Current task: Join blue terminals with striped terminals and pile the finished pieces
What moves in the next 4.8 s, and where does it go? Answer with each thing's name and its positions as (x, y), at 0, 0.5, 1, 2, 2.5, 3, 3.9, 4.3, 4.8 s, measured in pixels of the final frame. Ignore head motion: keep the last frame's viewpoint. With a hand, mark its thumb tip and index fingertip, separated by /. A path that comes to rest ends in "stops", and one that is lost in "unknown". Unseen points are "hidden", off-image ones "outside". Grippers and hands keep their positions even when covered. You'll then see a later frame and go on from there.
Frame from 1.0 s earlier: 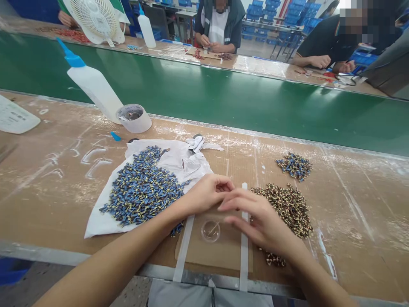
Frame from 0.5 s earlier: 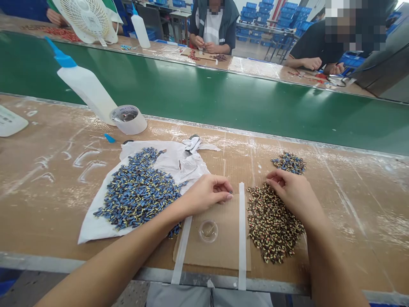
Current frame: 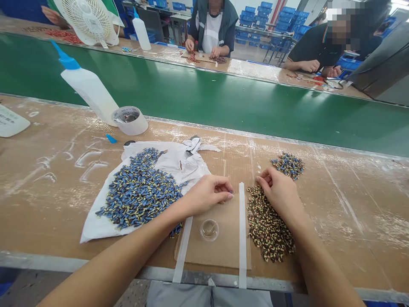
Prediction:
brown and yellow striped terminal: (258, 177) (250, 181) (239, 185) (234, 187) (232, 194) (234, 189) (235, 186) (235, 186) (234, 191)
left hand: (233, 197)/(233, 197) (232, 194)/(235, 194) (233, 192)/(237, 192) (228, 188)/(229, 194) (225, 195)/(225, 201) (229, 193)/(230, 195) (228, 191)/(224, 201) (226, 194)/(228, 201) (223, 198)/(230, 203)
right hand: (260, 178)/(262, 182) (251, 183)/(249, 179) (241, 186)/(240, 186) (236, 190)/(235, 192) (234, 197)/(235, 201) (235, 192)/(235, 195) (236, 189)/(235, 189) (236, 189)/(237, 195) (234, 194)/(238, 201)

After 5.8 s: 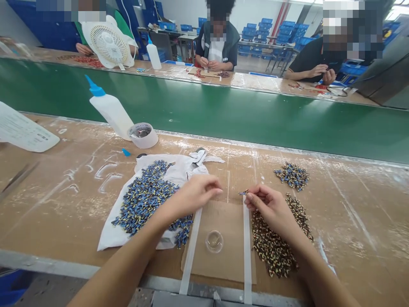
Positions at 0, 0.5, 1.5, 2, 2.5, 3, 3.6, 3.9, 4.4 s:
thin wooden toothpick: (217, 240) (217, 240) (217, 240) (217, 240) (217, 240) (219, 239) (218, 241) (217, 242) (240, 216)
blue terminal: hidden hidden hidden (200, 182) (222, 201) (228, 200) (232, 202) (234, 203) (237, 206)
left hand: (221, 191)/(222, 196) (177, 196)/(175, 195) (172, 187)/(170, 187) (203, 189)/(203, 184) (220, 200)/(224, 201) (226, 197)/(231, 200) (234, 202)/(236, 203) (235, 203)/(237, 205) (239, 209)/(240, 209)
right hand: (249, 194)/(249, 199) (295, 174)/(301, 165) (273, 180)/(273, 174) (270, 181)/(268, 177) (249, 199)/(244, 198) (223, 239)/(220, 238) (216, 246)/(213, 250) (218, 242)/(218, 249) (245, 209)/(241, 210)

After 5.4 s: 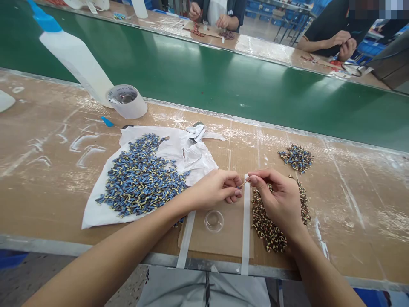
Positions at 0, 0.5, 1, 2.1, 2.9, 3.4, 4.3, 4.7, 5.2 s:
thin wooden toothpick: (244, 183) (243, 184) (243, 184) (210, 218) stops
blue terminal: (240, 188) (240, 190) (240, 189) (237, 186) (237, 186) (239, 183) (238, 181) (235, 182) (234, 183)
brown and yellow striped terminal: hidden hidden hidden hidden (268, 173) (248, 178) (242, 179) (239, 181) (237, 183)
left hand: (241, 193)/(242, 193) (240, 193)/(243, 194) (240, 194)/(245, 194) (241, 191)/(239, 190) (240, 191)/(239, 190) (239, 188)/(242, 188) (235, 181)/(233, 185) (231, 181)/(229, 186) (227, 185)/(227, 188)
right hand: (251, 179)/(249, 179) (249, 181)/(246, 183) (249, 183)/(246, 184) (272, 176)/(267, 177) (270, 175)/(269, 177) (252, 180)/(249, 176) (242, 183)/(241, 182) (240, 184)/(240, 185) (239, 188)/(239, 192)

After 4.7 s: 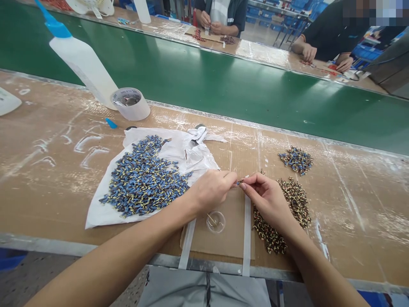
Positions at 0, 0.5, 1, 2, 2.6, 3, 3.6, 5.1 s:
left hand: (233, 182)/(231, 187) (228, 186)/(229, 189) (237, 183)/(236, 186) (237, 185)/(233, 196) (230, 192)/(233, 197) (237, 186)/(234, 195) (234, 188)/(233, 196) (243, 184)/(232, 201)

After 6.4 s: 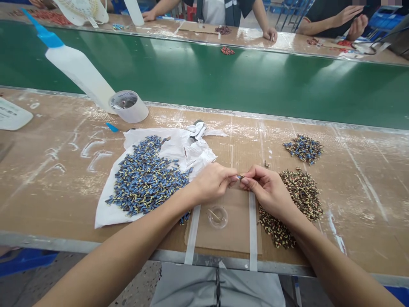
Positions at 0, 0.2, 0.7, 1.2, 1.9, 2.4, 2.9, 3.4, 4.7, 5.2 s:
blue terminal: (239, 177) (240, 178) (239, 178) (239, 175) (241, 172) (240, 176) (240, 178) (242, 169) hidden hidden
brown and yellow striped terminal: (242, 177) (242, 177) (241, 177) (241, 174) (245, 171) (243, 173) (242, 176) (247, 168) hidden hidden
left hand: (234, 180)/(230, 187) (232, 182)/(231, 188) (232, 181)/(229, 188) (242, 171)/(236, 188) (243, 175)/(237, 188) (238, 180)/(234, 188) (233, 184)/(232, 188) (232, 170)/(229, 177) (165, 178)/(168, 178) (170, 160)/(171, 158)
right hand: (242, 179)/(245, 185) (243, 180)/(247, 187) (244, 179)/(245, 185) (246, 179)/(246, 182) (247, 174)/(243, 173) (246, 177)/(245, 181) (243, 179)/(247, 185) (252, 168)/(251, 173) (256, 162)/(254, 161) (260, 162)/(257, 161)

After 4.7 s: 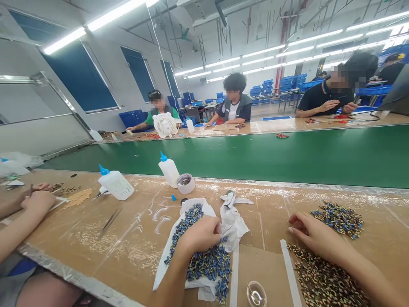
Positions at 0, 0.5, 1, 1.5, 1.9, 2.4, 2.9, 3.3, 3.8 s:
thin wooden toothpick: (253, 293) (253, 293) (253, 293) (253, 293) (253, 293) (260, 293) (267, 292) (271, 282) (285, 241)
blue terminal: hidden hidden (264, 242) (269, 245) (272, 248) (270, 242) (269, 240) (271, 243) (275, 247)
left hand: (215, 238)/(217, 238) (220, 222)/(220, 220) (264, 247)/(265, 244) (274, 249)/(272, 248) (275, 253)/(273, 250) (274, 248)/(271, 246) (272, 245)/(270, 243) (274, 247)/(274, 247) (279, 253)/(278, 252)
right hand: (293, 229)/(292, 228) (298, 229)/(296, 228) (299, 231)/(299, 230) (299, 226)/(298, 227) (288, 244)/(287, 249) (256, 284)/(253, 280) (262, 280)/(265, 285) (268, 267)/(269, 272) (286, 237)/(286, 234)

